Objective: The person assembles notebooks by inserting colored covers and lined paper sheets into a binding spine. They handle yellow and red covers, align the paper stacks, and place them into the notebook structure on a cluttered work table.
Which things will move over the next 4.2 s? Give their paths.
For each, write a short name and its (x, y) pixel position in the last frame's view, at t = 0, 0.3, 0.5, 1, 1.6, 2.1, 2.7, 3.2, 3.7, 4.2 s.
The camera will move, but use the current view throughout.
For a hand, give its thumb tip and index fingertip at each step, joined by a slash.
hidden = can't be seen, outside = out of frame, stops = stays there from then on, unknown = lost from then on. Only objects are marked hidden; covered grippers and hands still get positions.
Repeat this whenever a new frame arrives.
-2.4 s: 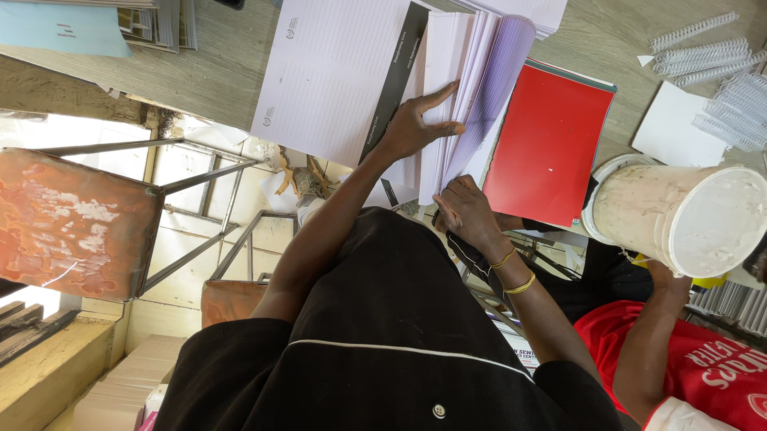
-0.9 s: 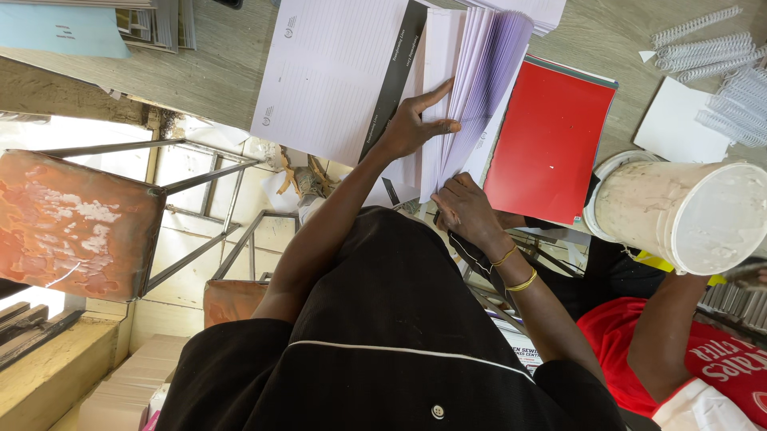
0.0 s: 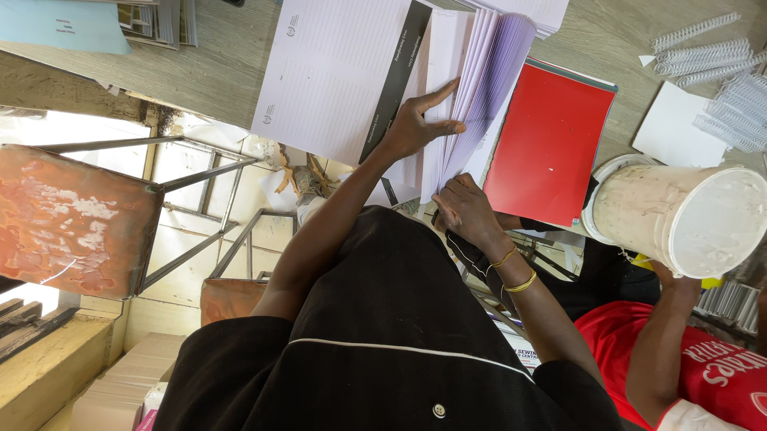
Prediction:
left hand: (465, 129)/(458, 79) (461, 122)/(453, 80) (458, 114)/(475, 83) (463, 125)/(459, 78) (459, 123)/(454, 80) (448, 112)/(441, 76) (442, 115)/(466, 97) (445, 115)/(466, 79) (462, 128)/(449, 79) (458, 125)/(445, 82)
right hand: (434, 196)/(447, 207) (434, 197)/(449, 207) (431, 197)/(446, 205) (432, 196)/(444, 207) (432, 198)/(445, 207) (471, 188)/(461, 206) (427, 192)/(440, 203) (435, 198)/(446, 207) stops

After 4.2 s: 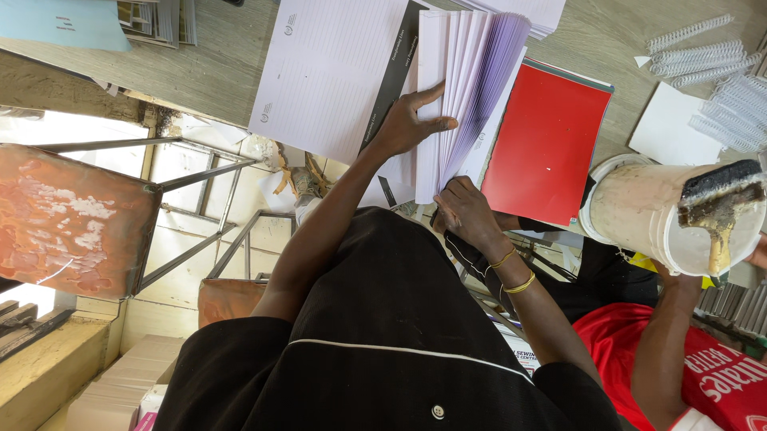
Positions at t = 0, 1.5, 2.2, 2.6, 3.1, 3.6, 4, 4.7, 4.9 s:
left hand: (456, 123)/(443, 82) (459, 122)/(450, 79) (466, 129)/(456, 74) (464, 126)/(456, 74) (465, 127)/(456, 75) (470, 129)/(462, 73) (468, 129)/(460, 74) (455, 116)/(468, 88) (473, 131)/(461, 79)

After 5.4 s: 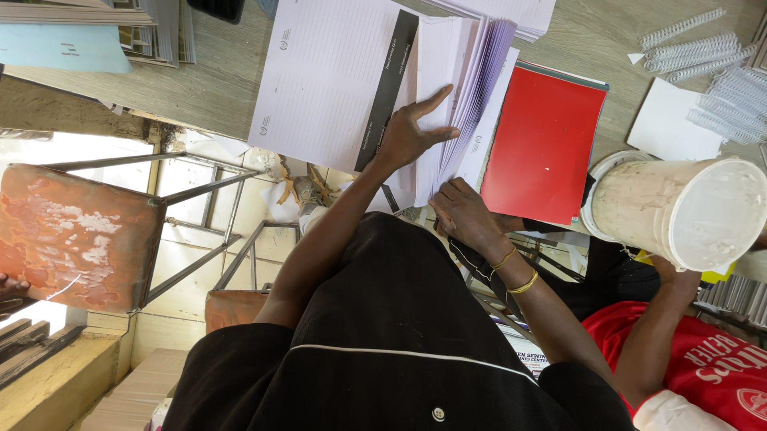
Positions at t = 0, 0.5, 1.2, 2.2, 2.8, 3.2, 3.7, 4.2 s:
left hand: (462, 135)/(452, 85) (455, 133)/(454, 84) (437, 123)/(439, 73) (459, 131)/(450, 93) stops
right hand: (429, 202)/(442, 210) (429, 202)/(440, 208) (455, 183)/(460, 204) (429, 194)/(444, 206) stops

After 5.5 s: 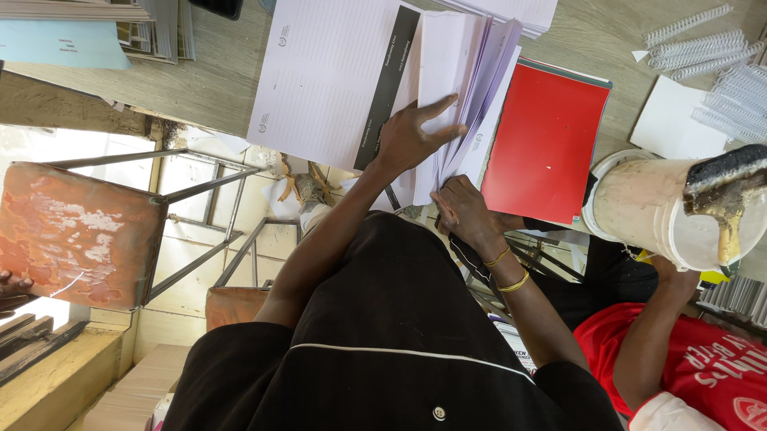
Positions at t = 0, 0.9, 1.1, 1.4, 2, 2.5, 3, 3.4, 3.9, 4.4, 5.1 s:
left hand: (461, 128)/(458, 95) (462, 131)/(454, 94) (451, 124)/(448, 89) (443, 123)/(442, 83) (442, 123)/(457, 97) (466, 133)/(455, 98) (463, 131)/(455, 98) (462, 128)/(454, 98) (462, 130)/(453, 100) (459, 128)/(452, 99) (438, 114)/(382, 64)
right hand: (428, 195)/(445, 205) (430, 194)/(445, 205) (435, 191)/(449, 204) (469, 183)/(459, 200) (428, 194)/(440, 204) (433, 196)/(444, 207) (435, 195)/(445, 207) (435, 195)/(445, 208) (435, 195)/(446, 208) (435, 194)/(447, 208) (530, 97)/(489, 80)

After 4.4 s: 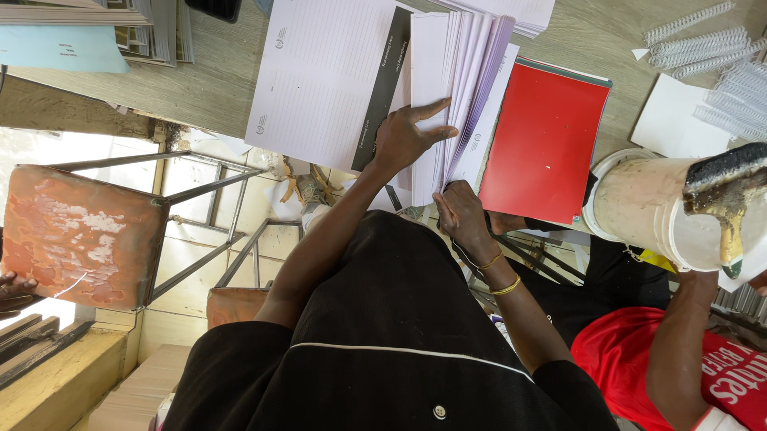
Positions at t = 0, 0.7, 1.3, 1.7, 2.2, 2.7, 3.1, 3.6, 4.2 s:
bundle of lined paper sheets with a black center stripe: (385, 89) (383, 91) (380, 88) (406, 66) (414, 79) (421, 65) (417, 55) (418, 72) (424, 50)
left hand: (456, 128)/(449, 99) (434, 113)/(379, 64) (294, 36)/(240, 5) (258, 19)/(235, 59) (268, 49)/(256, 8) (265, 23)/outside (262, 25)/(269, 15) (259, 20)/outside (264, 14)/(270, 17)
right hand: (433, 194)/(446, 209) (526, 96)/(486, 79) (513, 115)/(511, 104) (549, 116)/(551, 93) (578, 132)/(590, 95) (563, 128)/(585, 95) (554, 130)/(574, 90) (579, 131)/(595, 95) (579, 108)/(576, 107)

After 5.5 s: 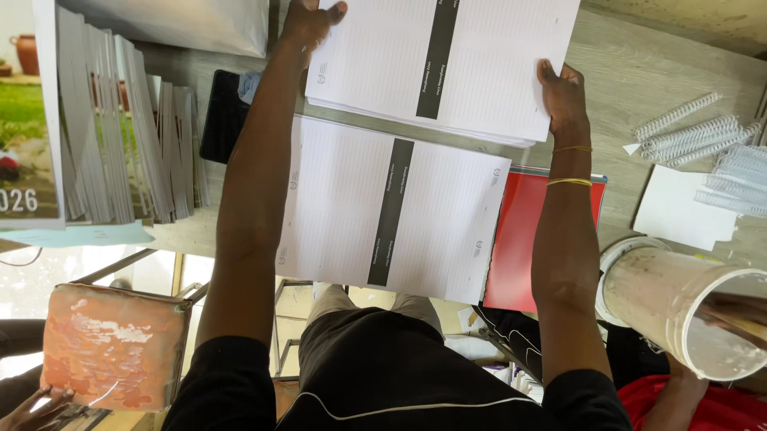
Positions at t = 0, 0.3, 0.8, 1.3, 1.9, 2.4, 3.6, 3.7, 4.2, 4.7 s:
bundle of lined paper sheets with a black center stripe: (441, 42) (443, 47) (446, 45) (451, 54) (449, 77) (446, 148) stops
glossy red cover sheet: (536, 243) (536, 243) (536, 243) (536, 243) (536, 243) (536, 243) (544, 235) (543, 234) (487, 238) (424, 239)
left hand: (347, 3)/outside (353, 11)/outside (341, 32)/(324, 16) (346, 75)/(332, 54) (347, 81)/(314, 55) (341, 212)/(337, 196) (358, 247)/(360, 237) (357, 249)/(361, 239) (460, 301)/(448, 253) (391, 276)/(401, 268)
right hand: (540, 60)/(540, 72) (535, 71)/(533, 79) (536, 68)/(558, 88) (550, 130)/(542, 124) (556, 150)/(573, 167) (483, 300)/(512, 267) (509, 307)/(509, 277) (521, 298)/(515, 286) (461, 338)/(447, 326) (473, 278)/(466, 288)

